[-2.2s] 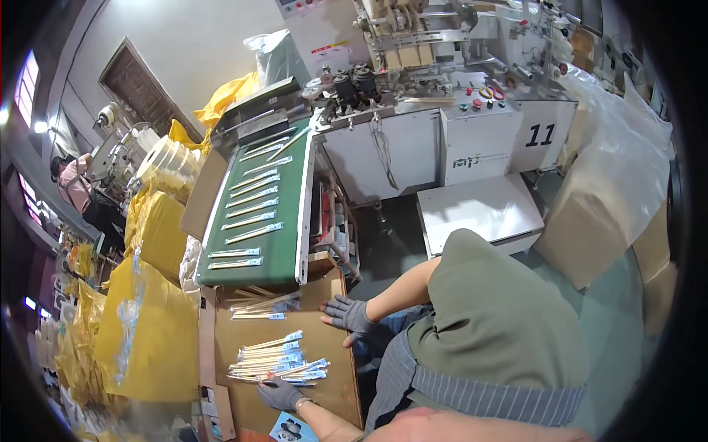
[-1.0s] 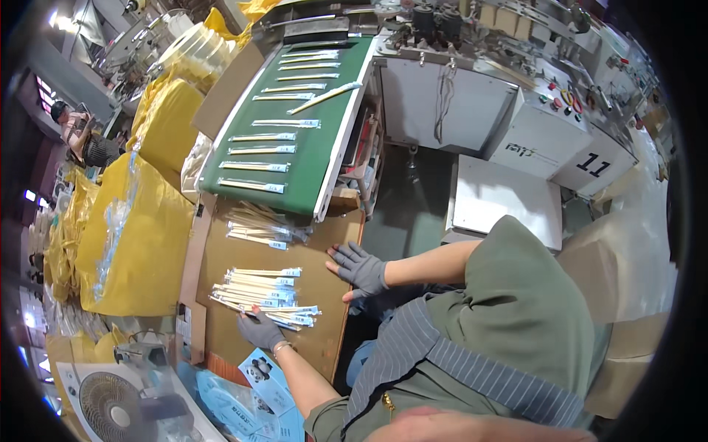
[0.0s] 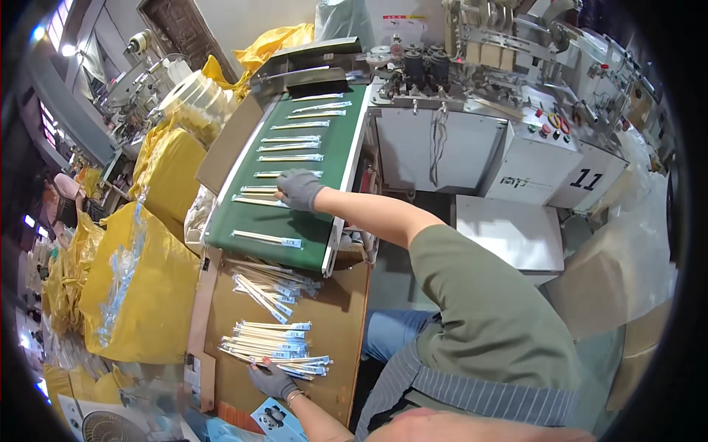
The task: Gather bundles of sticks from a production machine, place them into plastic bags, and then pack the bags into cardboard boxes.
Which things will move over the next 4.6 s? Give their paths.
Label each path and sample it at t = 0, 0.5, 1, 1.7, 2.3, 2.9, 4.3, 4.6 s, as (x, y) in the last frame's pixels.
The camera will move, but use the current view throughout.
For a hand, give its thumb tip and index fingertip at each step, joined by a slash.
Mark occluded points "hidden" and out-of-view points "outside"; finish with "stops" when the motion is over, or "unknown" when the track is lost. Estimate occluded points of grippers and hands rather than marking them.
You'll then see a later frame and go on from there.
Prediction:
bundle of wrapped chopsticks: (272, 348) (272, 348) (272, 348) (272, 325) (223, 357) (324, 395) (378, 398) (379, 409)
single wrapped chopstick pair: (268, 196) (279, 228) hidden hidden hidden hidden hidden hidden
blue panda plastic bag: (280, 423) (280, 423) (280, 423) (280, 423) (280, 423) (280, 423) (299, 423) (343, 417)
left hand: (264, 359)/(252, 364) (266, 364)/(253, 367) (272, 365)/(256, 368) (256, 333)/(254, 344) (252, 359)/(231, 357) (314, 390)/(305, 374) (344, 412)/(342, 420) (377, 411)/(367, 406)
right hand: (278, 195)/(284, 189) (306, 155)/(315, 141) (311, 136)/(320, 117) (252, 279)/(263, 262) (234, 359)/(226, 352) (277, 399)/(238, 373) (307, 405)/(306, 410) (386, 391)/(384, 397)

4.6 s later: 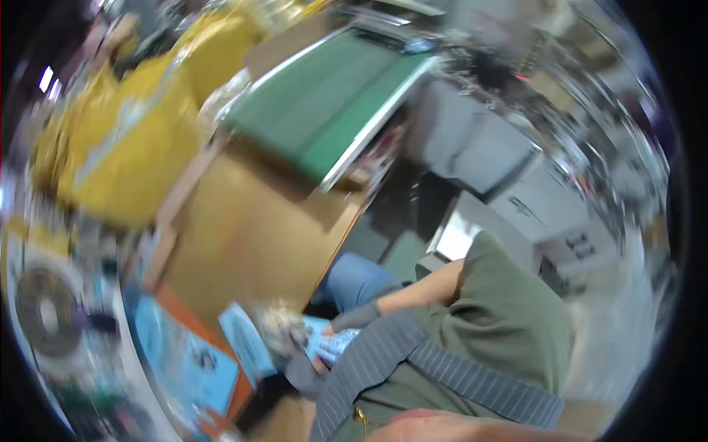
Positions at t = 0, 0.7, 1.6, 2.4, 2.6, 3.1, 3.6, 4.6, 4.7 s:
bundle of wrapped chopsticks: (315, 340) (178, 304) outside hidden hidden hidden hidden hidden hidden
blue panda plastic bag: (277, 331) (184, 317) outside outside outside hidden hidden hidden hidden
cardboard box full of chopstick bags: (282, 422) (282, 422) (282, 422) (282, 422) (282, 422) (282, 422) outside outside outside
left hand: (316, 338)/(308, 330) (173, 344)/(186, 326) outside outside outside outside outside outside outside
right hand: (331, 325)/(324, 332) (153, 311)/(139, 306) outside outside outside outside outside outside outside

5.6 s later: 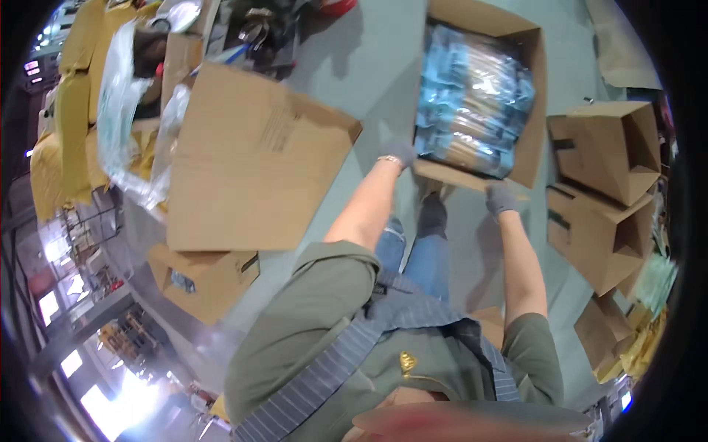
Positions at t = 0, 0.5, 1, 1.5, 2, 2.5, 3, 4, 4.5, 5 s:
cardboard box full of chopstick bags: (478, 97) (447, 207) (401, 278) (344, 324) (303, 339) (260, 340) (222, 316) (202, 290) (202, 290) hidden
left hand: (410, 145)/(403, 142) (382, 239)/(382, 233) (341, 289)/(343, 283) (288, 321)/(289, 316) (253, 323)/(254, 318) (222, 313)/(223, 307) (182, 283)/(182, 279) (196, 325)/(196, 320) (228, 319)/(227, 311) (297, 325)/(295, 313)
right hand: (490, 195)/(487, 194) (447, 283)/(446, 278) (394, 330)/(393, 325) (331, 356)/(331, 354) (279, 358)/(280, 356) (237, 346)/(238, 344) (189, 313)/(190, 313) (233, 381)/(238, 379) (266, 388)/(272, 384) (366, 357)/(371, 356)

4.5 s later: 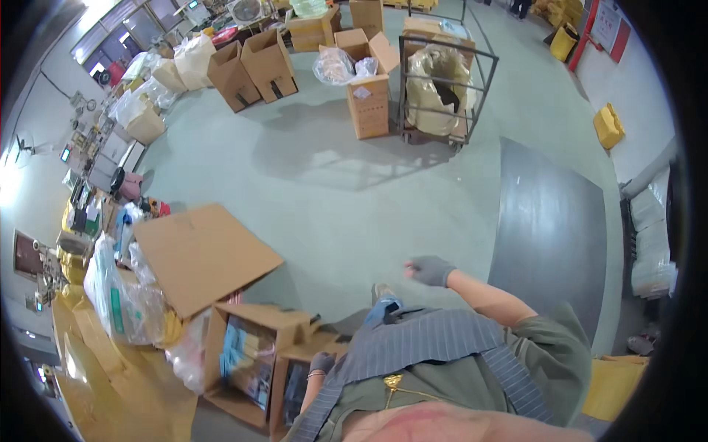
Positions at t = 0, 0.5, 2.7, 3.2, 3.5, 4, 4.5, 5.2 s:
empty cardboard box: (270, 65) (270, 65) (163, 119) (130, 156) (127, 163) (135, 173) (140, 175) (115, 180)
left hand: (334, 349)/(330, 352) (271, 205)/(268, 213) (165, 117)/(169, 122) (148, 156)/(150, 158) (141, 150)/(137, 158) (134, 160)/(138, 160) (134, 169)/(137, 167) (97, 206)/(98, 211)
right hand: (414, 275)/(412, 269) (416, 190)/(417, 187) (184, 98)/(186, 101) (142, 134)/(148, 135) (128, 132)/(132, 134) (131, 126)/(133, 125) (93, 175)/(95, 178) (93, 217)/(91, 217)

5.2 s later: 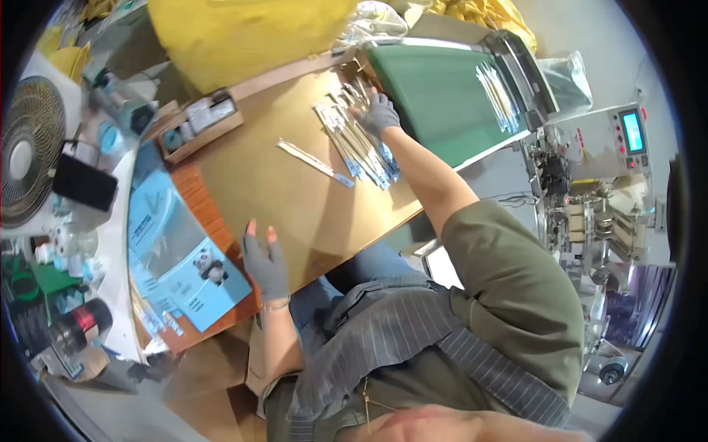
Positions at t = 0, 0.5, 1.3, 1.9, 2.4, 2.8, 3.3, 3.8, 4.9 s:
bundle of wrapped chopsticks: (358, 138) (330, 154) (293, 231) (348, 290) (357, 283) (354, 279) (345, 285) (350, 281) (295, 272)
blue panda plastic bag: (183, 245) (183, 245) (183, 245) (183, 245) (177, 247) (172, 247) (233, 230) (274, 241) (299, 285)
left hand: (270, 232)/(253, 222) (316, 139)/(320, 144) (315, 244)/(291, 217) (210, 290)/(203, 286) (198, 286)/(190, 280) (178, 281)/(175, 291) (258, 249)/(248, 255) (328, 275)/(321, 271) (290, 310)/(296, 280)
right hand: (352, 112)/(375, 94) (332, 122)/(349, 118) (301, 268)/(276, 208) (317, 274)/(312, 270) (333, 262)/(326, 258) (326, 257)/(321, 255) (316, 267)/(293, 260) (324, 246)/(311, 247) (345, 350)/(335, 363)

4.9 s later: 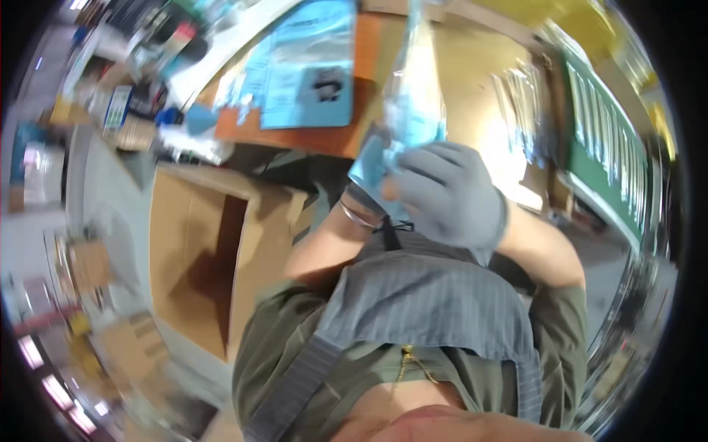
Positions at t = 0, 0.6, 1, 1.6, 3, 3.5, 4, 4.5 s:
bundle of wrapped chopsticks: (415, 99) (216, 237) (257, 207) hidden hidden hidden hidden hidden
blue panda plastic bag: (409, 110) (215, 245) (257, 207) hidden hidden hidden hidden hidden
left hand: (381, 119)/(407, 112) (202, 253)/(215, 252) (231, 230)/(234, 236) (162, 199)/(198, 170) (451, 82)/(432, 61) (452, 79)/(433, 59) (453, 80)/(434, 60) (448, 85)/(435, 63)
right hand: (405, 193)/(385, 182) (376, 150)/(351, 130) (379, 168)/(362, 151) (442, 151)/(439, 125) (471, 169)/(501, 153) (466, 167)/(498, 149) (467, 168)/(499, 151) (540, 156)/(561, 140)

